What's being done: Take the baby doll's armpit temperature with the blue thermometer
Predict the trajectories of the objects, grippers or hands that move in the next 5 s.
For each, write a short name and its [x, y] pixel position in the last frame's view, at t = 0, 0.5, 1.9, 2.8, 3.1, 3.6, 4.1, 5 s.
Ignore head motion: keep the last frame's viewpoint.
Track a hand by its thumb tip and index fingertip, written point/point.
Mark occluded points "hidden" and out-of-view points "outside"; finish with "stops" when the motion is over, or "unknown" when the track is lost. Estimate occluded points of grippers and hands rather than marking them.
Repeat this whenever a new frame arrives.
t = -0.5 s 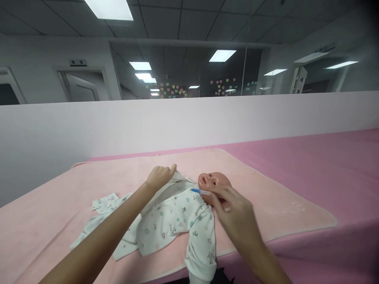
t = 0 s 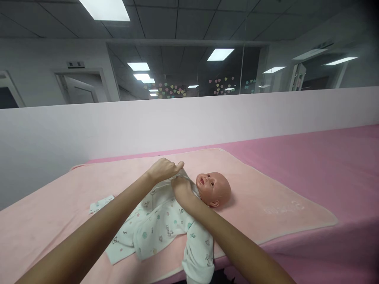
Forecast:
left hand: [173, 168]/[176, 170] [171, 171]/[177, 172] [179, 180]/[172, 183] [179, 180]/[170, 189] [179, 180]/[170, 190] [178, 181]/[171, 189] [178, 181]/[171, 189] [178, 175]/[177, 174]

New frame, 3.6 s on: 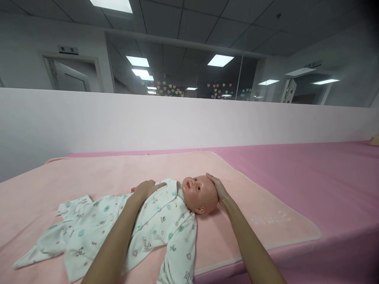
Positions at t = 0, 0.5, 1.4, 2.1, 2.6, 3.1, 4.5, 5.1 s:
glass thermometer with blue end: hidden hidden [246, 231] [227, 226] outside hidden [219, 225] [210, 221]
left hand: [164, 184]/[156, 192] [165, 184]/[156, 192] [165, 177]/[164, 176] [176, 188]/[176, 188] [164, 178]/[163, 178] [159, 176]/[160, 176] [178, 196]/[178, 199] [179, 198]/[179, 199]
right hand: [207, 172]/[200, 178] [206, 175]/[201, 179] [207, 174]/[202, 178] [223, 175]/[220, 173] [167, 189]/[168, 185] [175, 191]/[172, 196] [227, 239]/[230, 234] [210, 229]/[210, 237]

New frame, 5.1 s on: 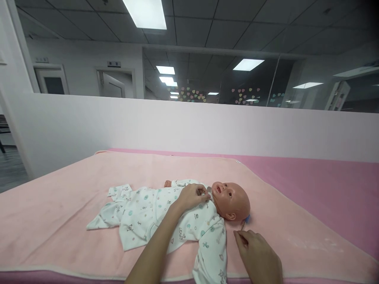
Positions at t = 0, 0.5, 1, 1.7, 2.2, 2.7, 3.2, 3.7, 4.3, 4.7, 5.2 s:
glass thermometer with blue end: [245, 224] [257, 236] [240, 233] stops
left hand: [209, 197]/[208, 198] [209, 198]/[208, 198] [210, 198]/[209, 197] [201, 186]/[200, 186] [200, 183]/[201, 184] [200, 186]/[203, 187] [202, 194]/[207, 192] [203, 193]/[206, 191] [199, 194]/[206, 194] [200, 197]/[207, 199] [198, 200]/[202, 203]
right hand: [239, 234]/[239, 242] [273, 250]/[268, 250] [258, 231]/[250, 232] [197, 196]/[192, 197] [205, 201]/[197, 191] [206, 200]/[198, 194] [205, 198]/[197, 193] [204, 196]/[197, 194] [206, 197]/[198, 193] [206, 197]/[197, 195] [206, 200]/[197, 196]

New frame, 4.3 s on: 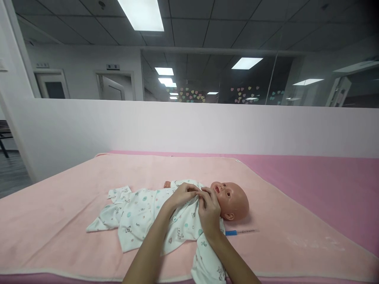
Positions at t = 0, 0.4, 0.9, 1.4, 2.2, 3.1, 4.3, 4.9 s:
left hand: [197, 194]/[205, 194] [198, 198]/[205, 199] [196, 201]/[200, 203] [199, 197]/[204, 197] [201, 195]/[204, 196] [198, 197]/[202, 197] stops

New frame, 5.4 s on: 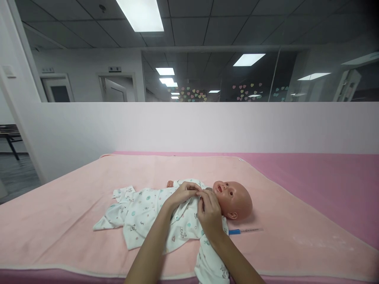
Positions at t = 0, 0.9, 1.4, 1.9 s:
left hand: [200, 195]/[205, 194] [201, 199]/[205, 192] [202, 199]/[207, 192] [189, 202]/[193, 190]

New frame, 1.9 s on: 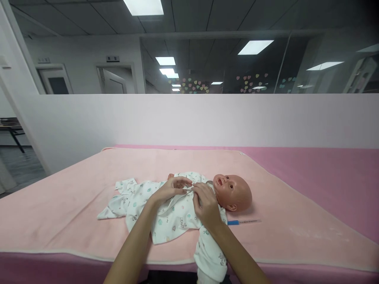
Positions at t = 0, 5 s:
right hand: [198, 194]/[190, 190] [196, 199]/[191, 199]

